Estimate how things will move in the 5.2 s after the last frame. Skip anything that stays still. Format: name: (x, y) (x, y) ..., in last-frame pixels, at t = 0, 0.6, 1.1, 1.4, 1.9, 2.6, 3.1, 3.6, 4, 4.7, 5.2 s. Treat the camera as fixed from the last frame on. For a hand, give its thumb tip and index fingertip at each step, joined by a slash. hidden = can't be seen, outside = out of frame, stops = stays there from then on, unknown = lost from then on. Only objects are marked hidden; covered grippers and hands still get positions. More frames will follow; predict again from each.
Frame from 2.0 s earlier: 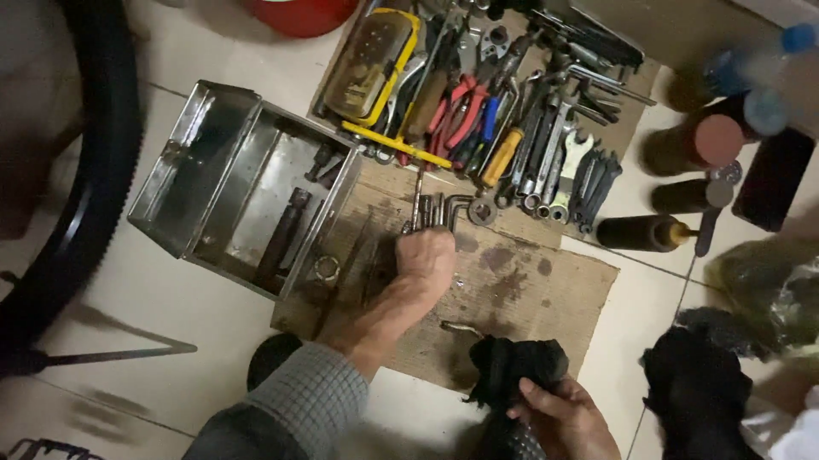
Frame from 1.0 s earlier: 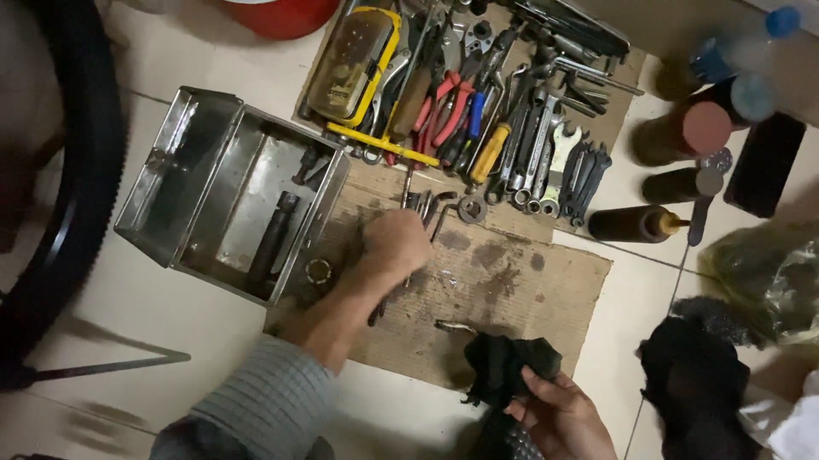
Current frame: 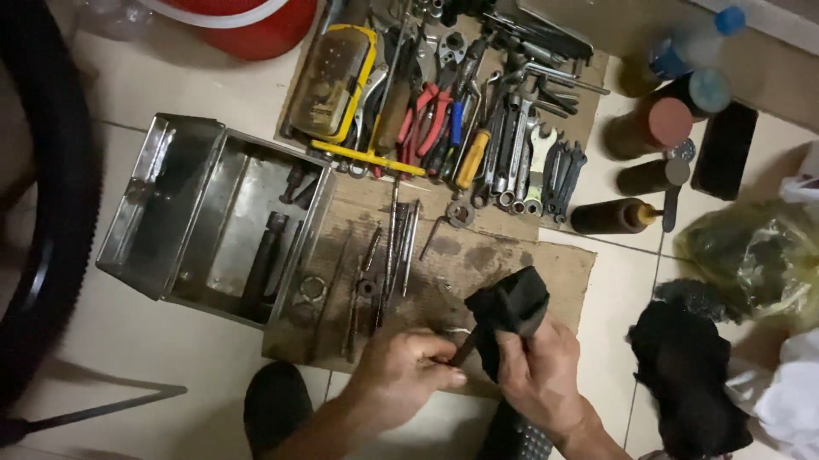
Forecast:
black rag with red patch: (508, 307) (521, 300) (533, 303) (508, 293) (469, 301) (476, 304) (491, 296) (492, 299) (494, 296) (508, 305) (517, 299)
large dark hex key: (463, 349) (473, 352) (453, 312) (458, 321) (454, 284) hidden hidden (457, 329) (470, 292) (516, 268) (534, 266)
left hand: (452, 384)/(455, 362) (463, 400)/(459, 389) (439, 366)/(436, 365) (444, 375)/(440, 370) (434, 344)/(430, 341) (439, 357)/(430, 355) (445, 373)/(461, 355) (444, 366)/(459, 378) (465, 368)/(472, 344) (447, 358)/(457, 352) (416, 329)/(430, 326)
right hand: (505, 326)/(504, 330) (517, 321)/(507, 300) (545, 294)/(525, 270) (509, 288)/(493, 293) (464, 304)/(448, 336) (456, 301)/(454, 301) (466, 285)/(456, 284) (470, 287)/(463, 287) (470, 300)/(453, 288) (505, 292)/(481, 292) (517, 286)/(502, 284)

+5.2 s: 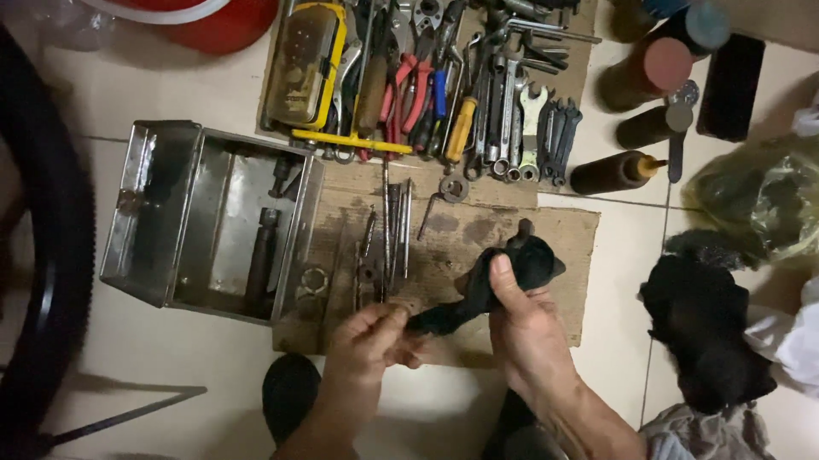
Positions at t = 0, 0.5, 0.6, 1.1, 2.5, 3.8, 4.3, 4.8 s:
black rag with red patch: (499, 279) (493, 283) (490, 284) (495, 281) (499, 279) (475, 330) (472, 326) (467, 307)
large dark hex key: (517, 243) (505, 243) (507, 242) (522, 234) (518, 242) (436, 311) (436, 318) (434, 323)
left hand: (402, 317)/(417, 313) (450, 348)/(453, 326) (440, 341)/(441, 333) (444, 343)/(448, 354) (458, 329)/(457, 311) (418, 319)/(423, 305) (426, 333)/(433, 319) (433, 341)/(434, 328)
right hand: (498, 265)/(483, 265) (488, 275)/(473, 271) (487, 274)/(473, 268) (506, 261)/(488, 262) (494, 270)/(488, 266) (461, 349)/(476, 376) (463, 350)/(471, 355) (457, 336)/(456, 359)

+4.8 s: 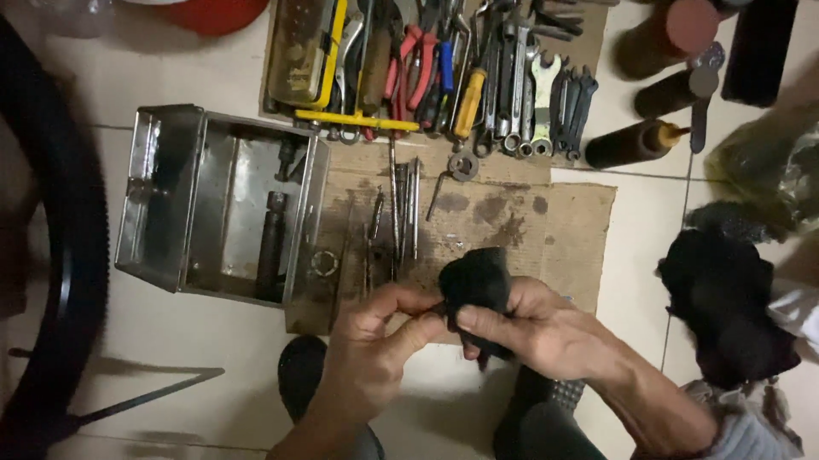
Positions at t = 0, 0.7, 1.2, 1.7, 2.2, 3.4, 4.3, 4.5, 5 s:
black rag with red patch: (476, 294) (472, 308) (503, 337) (488, 347) (467, 319) (495, 283) (456, 363) (451, 340) (460, 363)
large dark hex key: (442, 310) (446, 326) (449, 339) (452, 361) (424, 319) (432, 302) hidden hidden (414, 335)
left hand: (440, 329)/(441, 316) (426, 323)/(431, 312) (426, 344)/(434, 318) (443, 362)/(444, 341) (416, 335)/(418, 321) (393, 312)/(401, 295) (415, 352)/(428, 336) (401, 329)/(406, 319) (406, 347)/(414, 329)
right hand: (465, 324)/(465, 347) (466, 331)/(475, 353) (493, 379)/(508, 387) (484, 383)/(481, 394) (465, 357)/(491, 373) (507, 318)/(487, 319) (455, 351)/(436, 340) (456, 341)/(443, 334) (469, 374)/(457, 379)

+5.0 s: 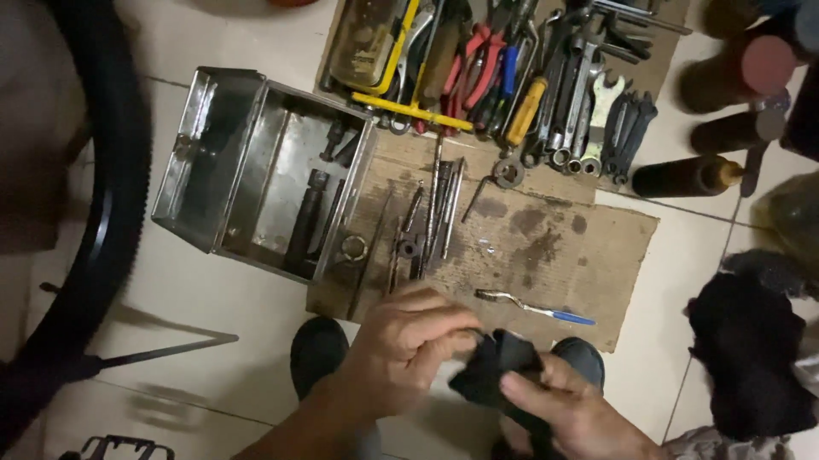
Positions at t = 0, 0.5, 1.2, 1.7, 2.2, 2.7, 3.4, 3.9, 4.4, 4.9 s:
black rag with red patch: (499, 371) (505, 354) (488, 328) (519, 310) (530, 275) (509, 312) (504, 325) (548, 278) (513, 279) (515, 303)
large dark hex key: (476, 336) (468, 311) (459, 280) (426, 310) (452, 334) (474, 333) (487, 348) (463, 300) (493, 333) (490, 323)
left hand: (466, 347)/(477, 331) (468, 331)/(474, 326) (461, 313)/(479, 304) (427, 282)/(444, 277) (452, 336)/(467, 303) (463, 353)/(477, 332) (481, 366)/(493, 378) (447, 330)/(458, 326) (477, 357)/(484, 335) (470, 352)/(473, 329)
right hand: (508, 383)/(493, 386) (524, 403)/(514, 357) (483, 353)/(489, 329) (575, 277)/(533, 279) (571, 335)/(568, 303) (510, 330)/(511, 301) (518, 321)/(517, 317) (567, 278)/(534, 260) (541, 262)/(507, 265) (542, 266)/(509, 277)

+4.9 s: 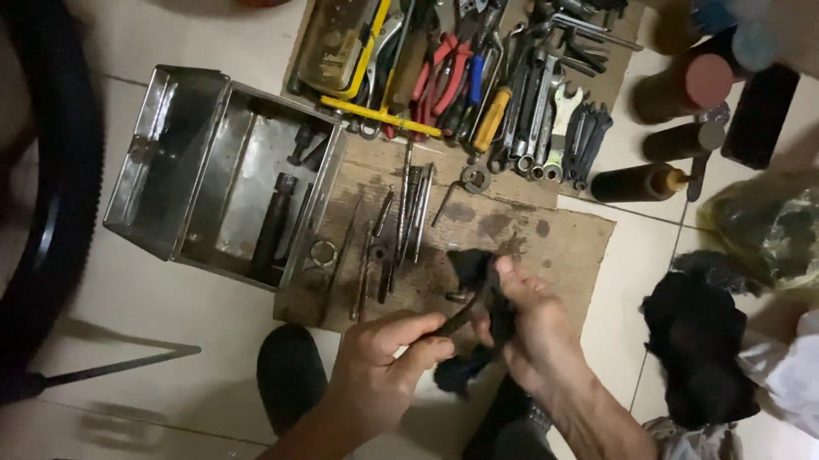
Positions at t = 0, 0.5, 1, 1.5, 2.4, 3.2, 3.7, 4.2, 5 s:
black rag with red patch: (481, 300) (469, 286) (474, 278) (482, 311) (487, 298) (539, 318) (535, 327) (529, 341) (510, 349)
large dark hex key: (458, 321) (453, 313) (455, 309) (472, 343) (449, 335) (259, 187) (258, 159) (277, 165) (277, 165)
left hand: (440, 351)/(442, 328) (445, 328)/(451, 317) (436, 336)/(442, 333) (456, 361)/(458, 339) (441, 334)/(463, 346) (259, 207)/(248, 202) (248, 182)/(248, 185) (287, 181)/(275, 166) (375, 231)/(366, 216)
right hand: (505, 262)/(475, 275) (466, 284)/(465, 305) (467, 296)/(466, 281) (504, 291)/(480, 299) (505, 273)/(487, 274) (554, 306)/(532, 324) unknown

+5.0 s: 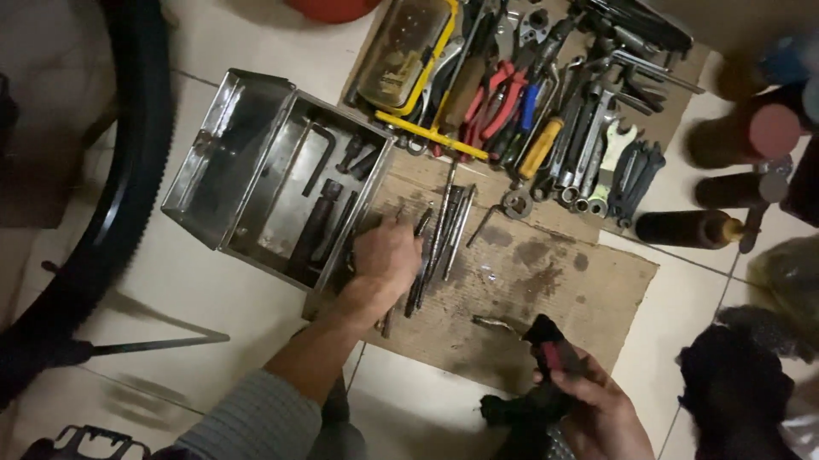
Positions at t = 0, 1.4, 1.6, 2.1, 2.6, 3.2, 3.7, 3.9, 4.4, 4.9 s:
black rag with red patch: (540, 377) (544, 313) (550, 313) (538, 331) (527, 339) (527, 352) (533, 326) (531, 316) (547, 332) (535, 331)
left hand: (417, 239)/(409, 223) (532, 350)/(512, 342) (539, 350)/(522, 318) (504, 351)/(506, 345) (513, 352)/(530, 350) (517, 366)/(531, 371) (500, 331)/(506, 357) (501, 342)/(504, 337) (512, 346)/(511, 361) (493, 323)/(509, 342)
right hand: (564, 380)/(553, 349) (564, 330)/(541, 310) (579, 329)/(557, 313) (584, 328)/(558, 310) (566, 332)/(541, 318) (556, 339)/(537, 324) (556, 342)/(541, 321) (557, 335)/(539, 313) (559, 320)/(542, 321) (574, 327)/(568, 322)

